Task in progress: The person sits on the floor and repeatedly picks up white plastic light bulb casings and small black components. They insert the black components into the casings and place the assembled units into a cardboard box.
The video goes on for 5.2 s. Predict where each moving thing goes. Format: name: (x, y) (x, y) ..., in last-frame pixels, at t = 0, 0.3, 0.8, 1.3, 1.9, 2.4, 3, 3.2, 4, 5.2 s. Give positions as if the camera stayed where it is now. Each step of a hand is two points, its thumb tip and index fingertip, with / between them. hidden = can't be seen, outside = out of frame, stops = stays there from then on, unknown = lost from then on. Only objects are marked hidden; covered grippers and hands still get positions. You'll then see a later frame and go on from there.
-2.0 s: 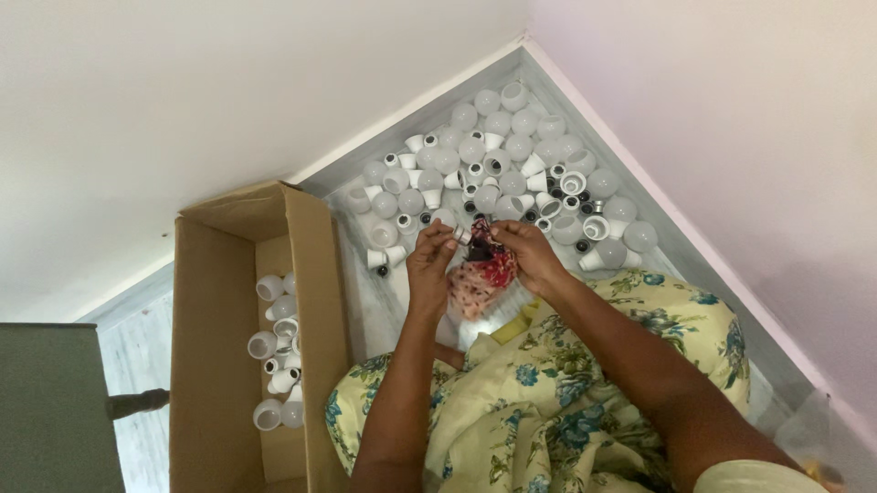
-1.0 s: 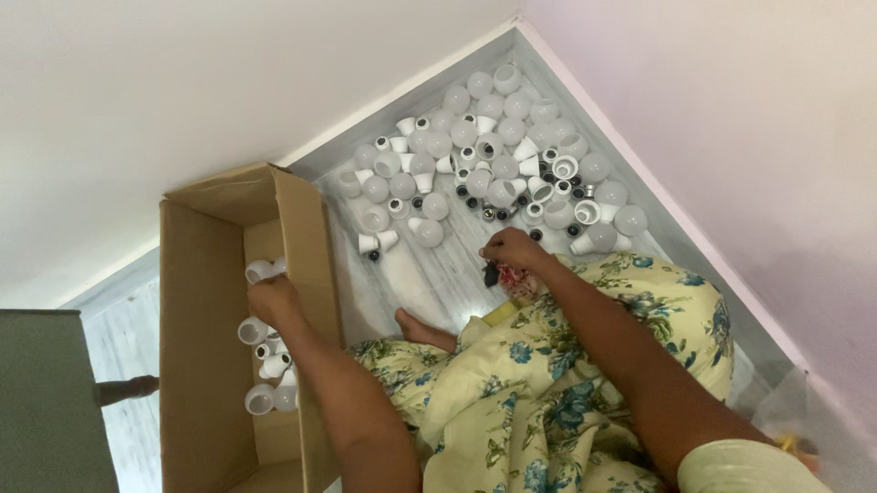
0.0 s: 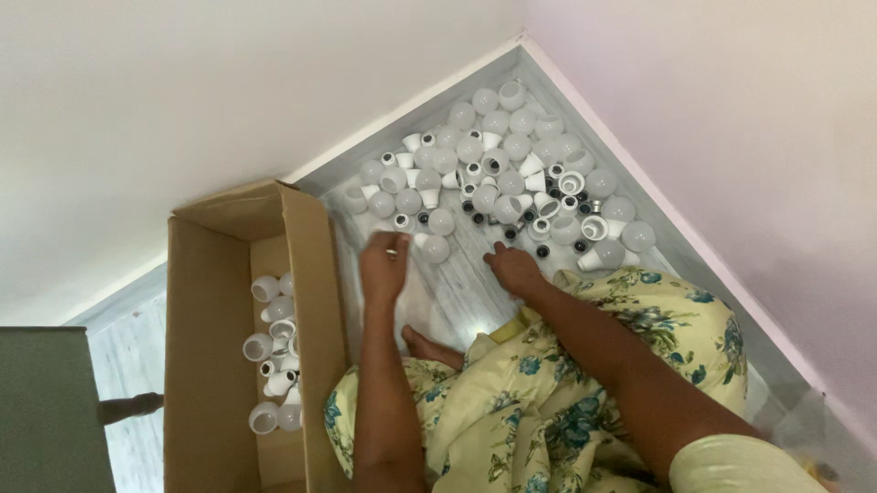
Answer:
red patterned cloth: (504, 292) (495, 290) (502, 290) (494, 282) (492, 269) (493, 238) (494, 287) (495, 282) (497, 290) (497, 293)
left hand: (405, 238)/(403, 239) (469, 271)/(468, 261) (463, 265)/(470, 261) (481, 267)/(480, 264) (483, 268)/(483, 256) (482, 269)/(481, 262) (478, 271)/(478, 262) (483, 276)/(481, 265) (463, 260)/(475, 253) (479, 273)/(481, 254)
right hand: (499, 270)/(492, 262) (474, 263)/(471, 253) (499, 267)/(488, 239) (502, 247)/(483, 249) (493, 255)/(483, 241) (492, 267)/(483, 250) (492, 255)/(481, 249) (492, 259)/(483, 245) (483, 273)/(482, 268) (488, 262)/(489, 262)

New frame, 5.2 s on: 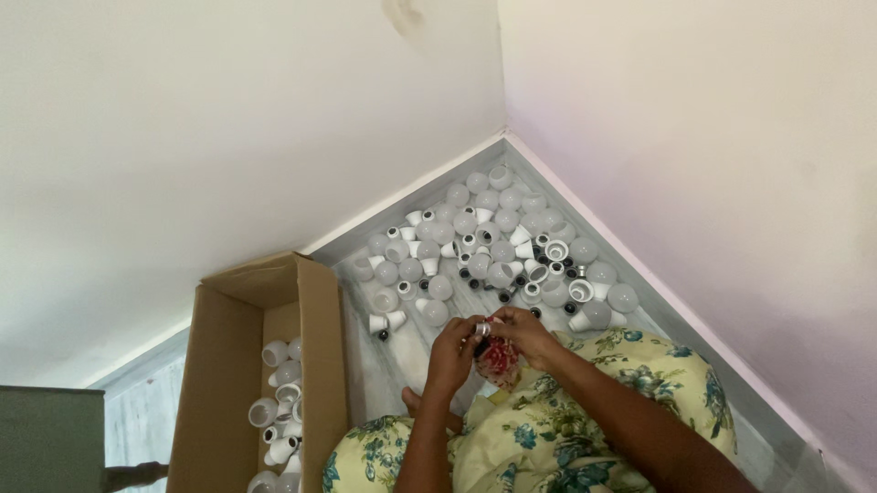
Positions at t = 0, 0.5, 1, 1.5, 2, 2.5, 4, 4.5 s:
red patterned cloth: (497, 357) (499, 355) (489, 341) (497, 339) (494, 359) (491, 332) (491, 326) (492, 324)
left hand: (479, 338)/(481, 319) (477, 334)/(479, 332) (468, 324)/(476, 353) (475, 330)/(479, 316) (482, 332)/(475, 313) (472, 321)/(471, 313) (469, 317)/(474, 322) (470, 320)/(473, 324)

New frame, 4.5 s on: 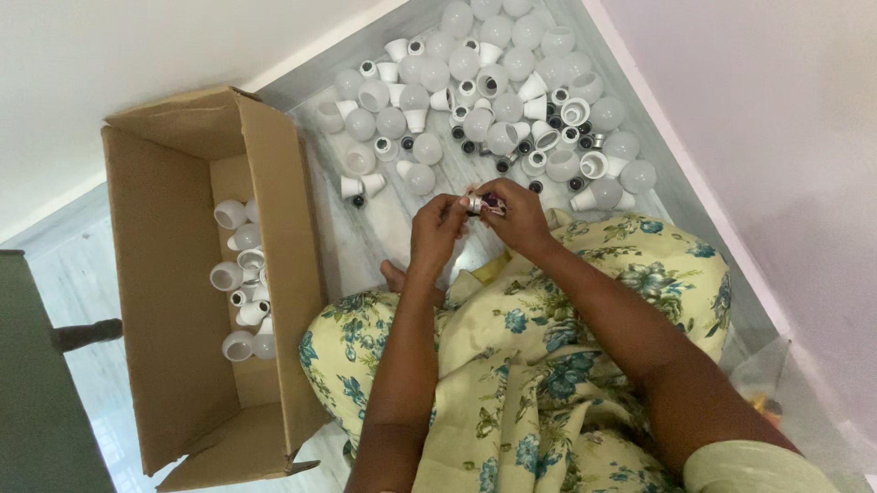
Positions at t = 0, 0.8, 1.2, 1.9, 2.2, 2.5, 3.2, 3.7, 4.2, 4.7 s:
red patterned cloth: (491, 208) (490, 209) (488, 220) (488, 209) (494, 206) (490, 221) (488, 232) (501, 237) (517, 260) (517, 221)
silver and black bulb cap: (474, 205) (475, 201) (477, 198) (474, 203) (477, 197) (477, 200) (424, 184) (247, 272) hidden hidden
left hand: (465, 202)/(468, 206) (466, 197)/(464, 190) (463, 200)/(466, 188) (466, 199)/(471, 200) (478, 209)/(461, 182) (473, 206)/(474, 187) (423, 193)/(414, 178) (256, 260)/(231, 251) (484, 294)/(470, 259) (517, 340)/(515, 330)
right hand: (481, 211)/(482, 193) (484, 207)/(484, 193) (486, 204)/(486, 187) (482, 208)/(480, 191) (482, 206)/(484, 189) (485, 205)/(483, 187) (490, 202)/(488, 194) (491, 219)/(491, 211) (514, 234)/(517, 224) (537, 207)/(543, 172)

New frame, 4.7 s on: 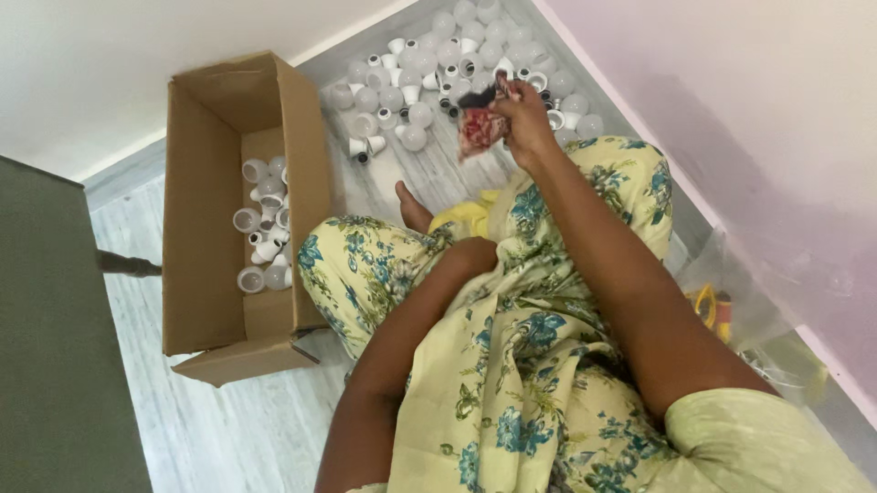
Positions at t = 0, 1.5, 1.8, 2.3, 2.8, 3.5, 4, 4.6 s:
red patterned cloth: (481, 123) (432, 119) (492, 150) (499, 184) (498, 181) (463, 153) (466, 114) (457, 117)
silver and black bulb cap: hidden hidden hidden hidden hidden (457, 145) (439, 132) (458, 140)
left hand: (491, 265)/(490, 260) (522, 199)/(519, 215) (530, 200)/(520, 217) (455, 135)/(448, 150) (454, 142)/(450, 146) (442, 123)/(444, 115) (428, 111)/(429, 100) (443, 114)/(449, 113)
right hand: (494, 104)/(500, 82) (458, 88)/(462, 62) (492, 116)/(485, 103) (495, 151)/(503, 140) (494, 149)/(506, 138) (454, 125)/(451, 124) (474, 92)/(464, 89) (455, 112)/(460, 106)

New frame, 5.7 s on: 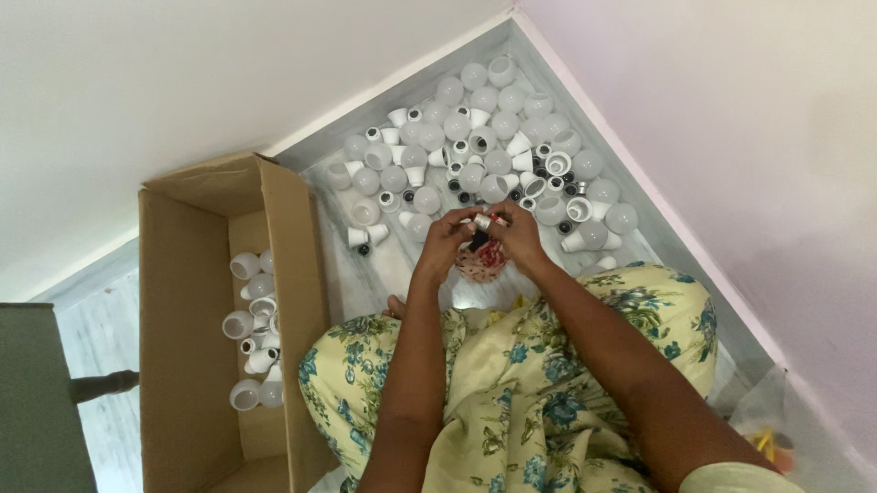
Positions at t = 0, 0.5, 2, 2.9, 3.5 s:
red patterned cloth: (481, 257) (484, 266) (488, 232) (485, 243) (493, 231)
left hand: (474, 226)/(480, 212) (473, 226)/(476, 210) (473, 219)/(473, 230) (473, 225)/(477, 216) (471, 218)/(473, 226)

